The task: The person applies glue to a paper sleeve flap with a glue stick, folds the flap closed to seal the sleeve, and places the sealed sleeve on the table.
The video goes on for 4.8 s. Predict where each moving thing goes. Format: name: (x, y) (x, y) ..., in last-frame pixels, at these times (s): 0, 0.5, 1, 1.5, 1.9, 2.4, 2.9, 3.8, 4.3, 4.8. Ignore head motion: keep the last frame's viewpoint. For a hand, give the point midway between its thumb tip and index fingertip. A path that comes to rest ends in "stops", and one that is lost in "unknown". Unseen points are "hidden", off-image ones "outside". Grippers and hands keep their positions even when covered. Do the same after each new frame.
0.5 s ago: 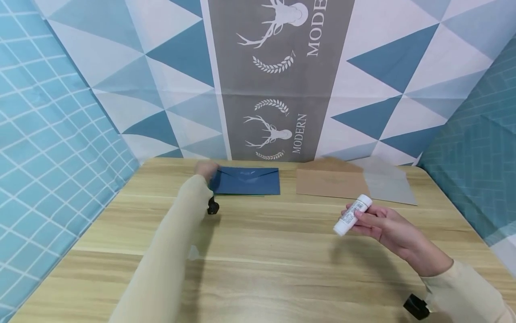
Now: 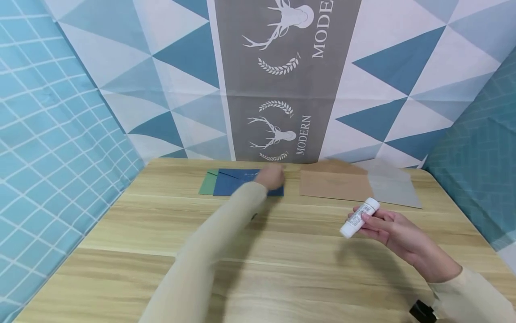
brown kraft envelope: (336, 183) (338, 187) (328, 213) (315, 246) (304, 258) (303, 258) (294, 256) (290, 255) (297, 251) (291, 253)
white glue stick: (360, 218) (362, 228) (367, 226) (363, 225) (361, 225) (330, 228) (300, 233) (293, 237) (313, 233) (297, 233)
left hand: (275, 176) (306, 206) (298, 238) (277, 265) (262, 254) (260, 231) (256, 230) stops
right hand: (357, 217) (361, 225) (366, 224) (363, 224) (360, 223) (325, 225) (294, 240) (288, 244) (309, 238) (293, 237)

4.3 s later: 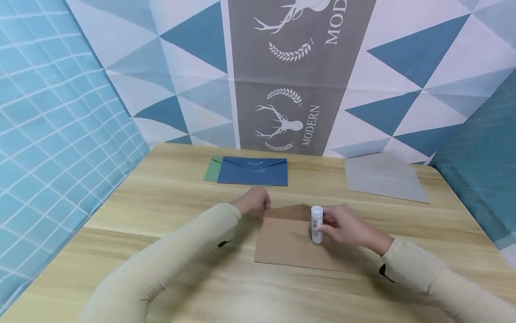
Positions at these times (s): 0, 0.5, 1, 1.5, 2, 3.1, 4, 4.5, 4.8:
white glue stick: (317, 224) (301, 223) (290, 224) (300, 227) (319, 224) (312, 223) (295, 223) (318, 223) (325, 220)
right hand: (313, 229) (297, 228) (283, 231) (294, 232) (313, 226) (309, 227) (291, 229) (313, 228) (320, 227)

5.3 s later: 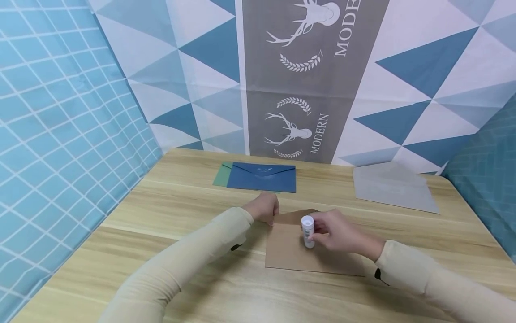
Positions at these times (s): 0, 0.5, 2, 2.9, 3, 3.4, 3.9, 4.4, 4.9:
brown kraft envelope: (313, 250) (307, 249) (316, 236) (318, 243) (317, 244) stops
white glue stick: (308, 231) (311, 232) (361, 206) (364, 203) (363, 204) (363, 206) (364, 205) (364, 206) (360, 206)
left hand: (267, 223) (268, 223) (284, 200) (314, 237) (313, 240) (312, 240) (320, 243) (313, 239) (297, 234)
right hand: (305, 236) (307, 237) (354, 210) (356, 207) (356, 207) (356, 209) (356, 207) (356, 208) (353, 209)

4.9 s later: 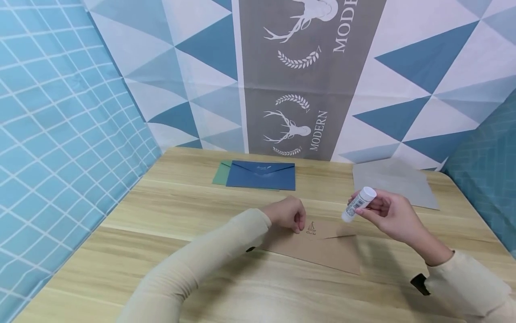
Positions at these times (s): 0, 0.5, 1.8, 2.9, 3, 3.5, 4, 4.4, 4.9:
brown kraft envelope: (313, 242) (315, 244) (315, 243) (312, 234) (309, 228) (292, 172) (291, 172) stops
white glue stick: (359, 205) (362, 204) (365, 203) (374, 205) (374, 205) (370, 204) (373, 210) (374, 208) (379, 206)
left hand: (296, 233) (307, 233) (288, 215) (275, 213) (274, 204) (264, 160) (259, 158) (259, 160) (315, 169)
right hand: (352, 208) (353, 208) (358, 207) (366, 208) (367, 207) (363, 206) (366, 212) (367, 211) (372, 209)

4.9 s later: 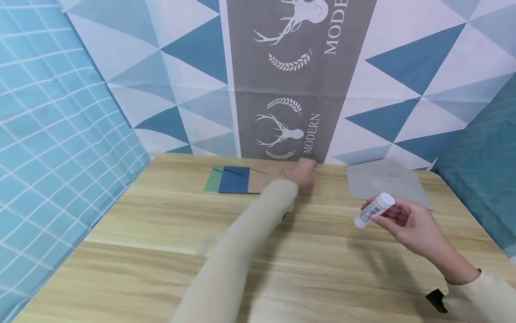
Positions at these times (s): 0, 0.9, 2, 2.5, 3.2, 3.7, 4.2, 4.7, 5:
grey envelope: (388, 182) (373, 193) (337, 245) (338, 245) (325, 243) (302, 240) (301, 241) stops
white glue stick: (375, 210) (389, 213) (380, 214) (378, 213) (367, 215) (340, 219) (304, 220) (290, 224) (292, 222)
left hand: (309, 173) (344, 219) (291, 265) (294, 217) (276, 222) (258, 220) stops
right hand: (368, 214) (381, 217) (373, 217) (371, 216) (359, 219) (331, 223) (298, 225) (284, 230) (286, 229)

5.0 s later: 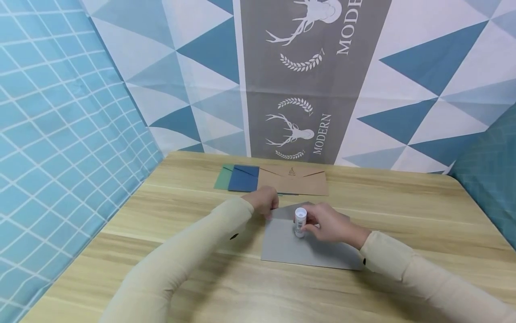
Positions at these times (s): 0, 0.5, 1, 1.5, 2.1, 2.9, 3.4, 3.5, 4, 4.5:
white glue stick: (300, 222) (304, 223) (316, 223) (325, 225) (330, 222) (311, 224) (300, 224) (297, 224) (289, 221) (294, 228)
right hand: (295, 228) (300, 229) (312, 229) (321, 231) (324, 224) (306, 230) (294, 230) (291, 230) (284, 228) (289, 235)

